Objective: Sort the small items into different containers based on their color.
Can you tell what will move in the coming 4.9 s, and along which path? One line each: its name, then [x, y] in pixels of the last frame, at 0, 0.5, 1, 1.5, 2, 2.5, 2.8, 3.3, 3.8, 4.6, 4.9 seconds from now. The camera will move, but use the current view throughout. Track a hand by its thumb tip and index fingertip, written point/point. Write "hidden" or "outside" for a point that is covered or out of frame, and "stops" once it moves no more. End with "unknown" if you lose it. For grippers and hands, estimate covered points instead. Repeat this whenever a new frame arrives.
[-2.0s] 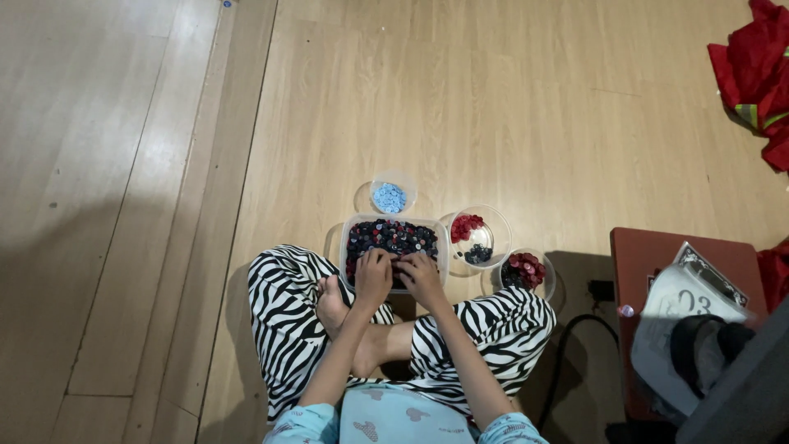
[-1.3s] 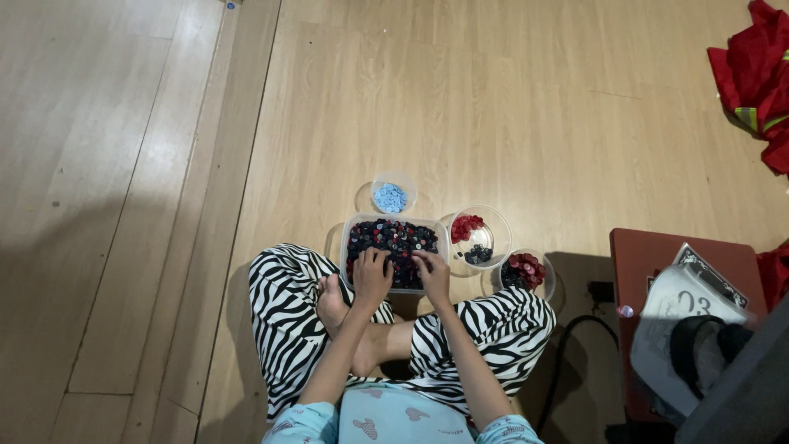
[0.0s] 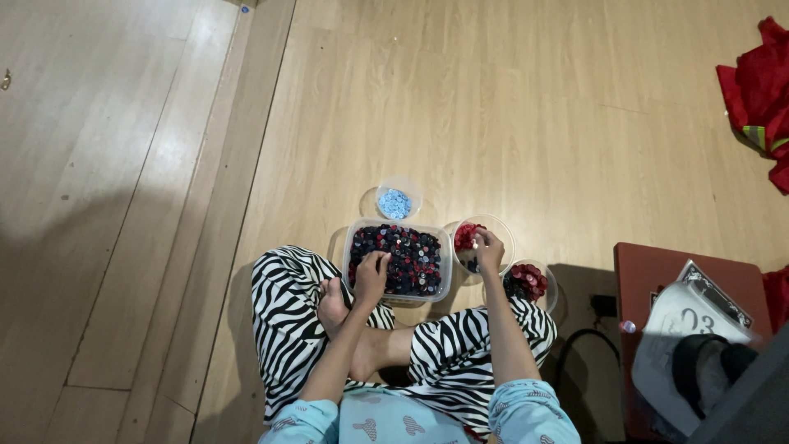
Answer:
left hand: [387, 253]/[387, 258] [381, 251]/[386, 255] [381, 250]/[388, 251] [369, 259]/[373, 238] [381, 259]/[383, 249] [393, 263]/[392, 262] [392, 261]/[388, 263] [387, 254]/[384, 261] [395, 256]/[397, 259] [392, 267]/[383, 259] [388, 264]/[383, 263]
right hand: [477, 235]/[477, 228] [419, 256]/[420, 251] [400, 264]/[401, 256] [387, 269]/[386, 264] [404, 257]/[405, 255] [407, 257]/[407, 253] [422, 253]/[424, 245] [396, 264]/[395, 257] [407, 254]/[409, 251] [458, 243]/[458, 232] [433, 254]/[428, 247]

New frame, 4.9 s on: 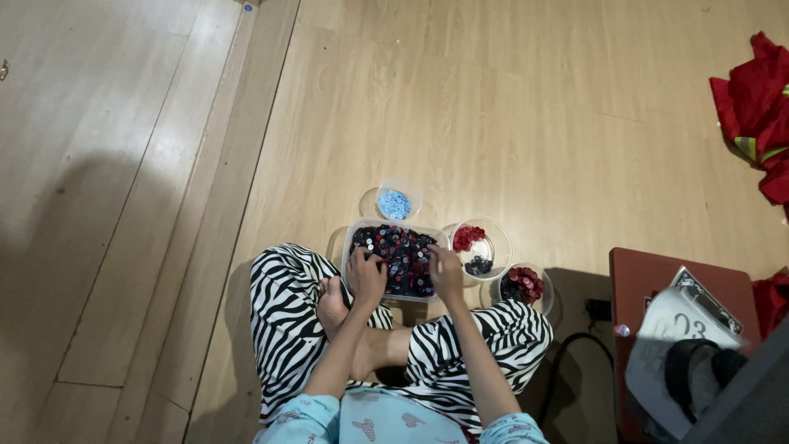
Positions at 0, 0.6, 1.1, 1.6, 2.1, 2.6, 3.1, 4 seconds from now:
small red button: hidden [399, 264] [402, 265] [414, 257] [472, 235] hidden hidden hidden
left hand: [385, 263]/[379, 262] [397, 266]/[393, 266] [399, 268]/[393, 268] [401, 265]/[396, 266] [377, 247]/[391, 253] [382, 260]/[387, 249] [386, 274]/[383, 273] [395, 256]/[393, 257]
right hand: [430, 254]/[425, 247] [400, 269]/[398, 262] [402, 267]/[401, 264] [414, 260]/[413, 258] [470, 236]/[471, 234] [458, 238]/[462, 227] [405, 269]/[395, 266] [408, 265]/[404, 256]

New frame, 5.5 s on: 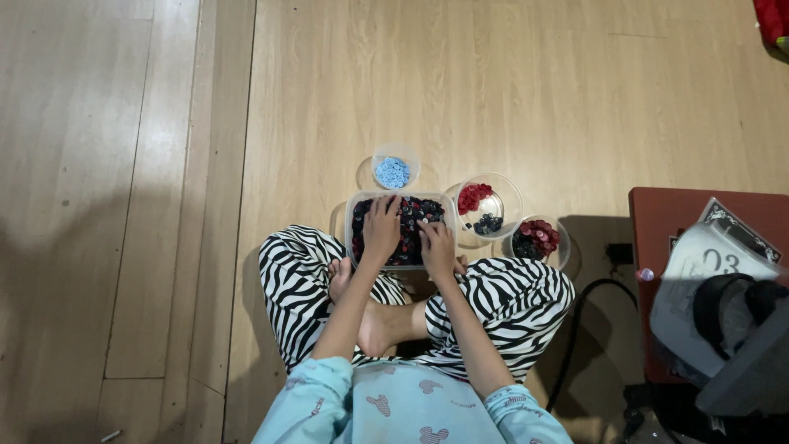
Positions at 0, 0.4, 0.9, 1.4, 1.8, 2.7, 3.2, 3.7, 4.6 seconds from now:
small red button: hidden hidden [410, 228] [412, 227] [411, 229] [477, 196] hidden hidden hidden
left hand: [396, 216]/[400, 197] [404, 221]/[398, 222] [406, 233]/[407, 226] [405, 228]/[402, 218] [409, 232]/[410, 225] [380, 225]/[386, 221] [400, 237]/[399, 221] [399, 240]/[398, 223] [407, 238]/[406, 232]
right hand: [421, 232]/[417, 222] [414, 231]/[415, 228] [415, 229]/[414, 229] [415, 226]/[413, 225] [411, 233]/[415, 228] [476, 193]/[476, 198] [418, 238]/[421, 226] [418, 239]/[419, 233] [436, 219]/[434, 219]

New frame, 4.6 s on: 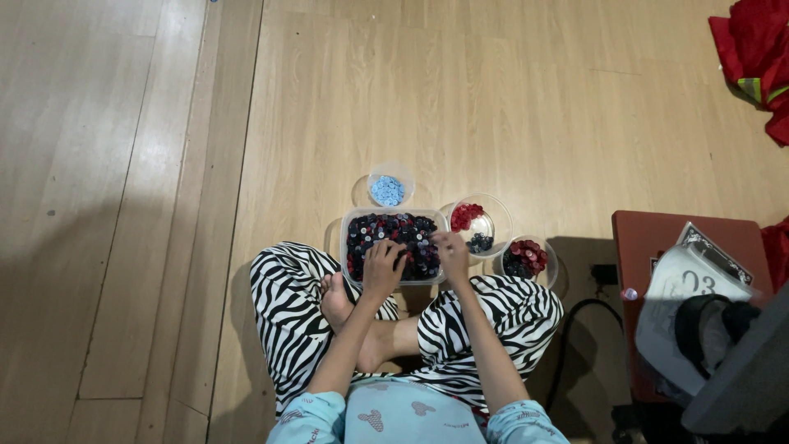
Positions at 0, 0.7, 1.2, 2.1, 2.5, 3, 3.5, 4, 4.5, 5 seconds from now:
small red button: [433, 237] [469, 209] hidden hidden hidden hidden hidden hidden hidden hidden
small red button: hidden hidden hidden [401, 245] [407, 247] [464, 218] [464, 206] hidden hidden hidden
left hand: [405, 255]/[404, 248] [393, 249]/[394, 242] [393, 252]/[388, 237] [398, 246]/[397, 240] [395, 242]/[395, 242] [386, 241]/[388, 233] stops
right hand: [433, 237]/[431, 237] [468, 215]/[468, 205] [396, 235]/[400, 227] [401, 249]/[398, 245] [408, 250]/[408, 246] [459, 219]/[459, 223] [462, 207]/[460, 216] [462, 207]/[465, 204] [461, 206]/[465, 201] [466, 200]/[467, 201]

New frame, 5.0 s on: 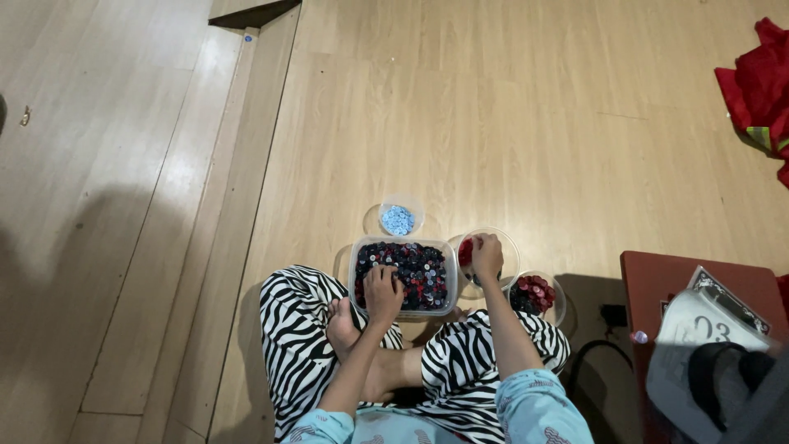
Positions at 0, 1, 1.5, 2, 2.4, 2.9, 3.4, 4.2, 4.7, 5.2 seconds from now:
small red button: hidden hidden hidden hidden [429, 278] [416, 286] [431, 279] hidden hidden hidden
left hand: [394, 277]/[396, 272] [399, 283]/[402, 282] [415, 288]/[413, 285] [412, 286]/[407, 288] [413, 286]/[411, 285] [415, 289]/[415, 284] [417, 291]/[421, 284] [416, 296]/[413, 291] [415, 297]/[411, 294] [416, 299]/[415, 297]
right hand: [474, 239]/[475, 239] [416, 284]/[413, 281] [426, 285]/[426, 284] [426, 288]/[426, 286] [427, 280]/[424, 278] [416, 288]/[413, 285] [428, 281]/[427, 278] [436, 274]/[437, 271] [422, 295]/[421, 289] [425, 287]/[424, 283]

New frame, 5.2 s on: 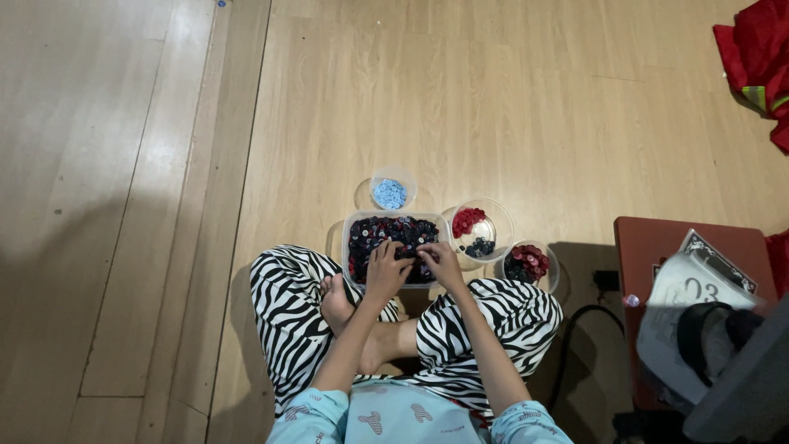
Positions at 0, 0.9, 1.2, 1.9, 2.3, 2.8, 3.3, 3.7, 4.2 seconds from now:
small red button: hidden hidden hidden [409, 256] [440, 232] [473, 215] hidden hidden hidden
left hand: [410, 265]/[409, 264] [404, 255]/[407, 252] [401, 254]/[401, 242] [405, 258]/[406, 242] [404, 256]/[410, 243] [396, 254]/[402, 249] stops
right hand: [419, 253]/[418, 250] [422, 259]/[420, 257] [419, 257]/[420, 255] [407, 259]/[408, 254] [441, 233]/[437, 235] [474, 217]/[475, 207] [414, 253]/[409, 248] [407, 252]/[408, 246] [405, 247]/[406, 244]

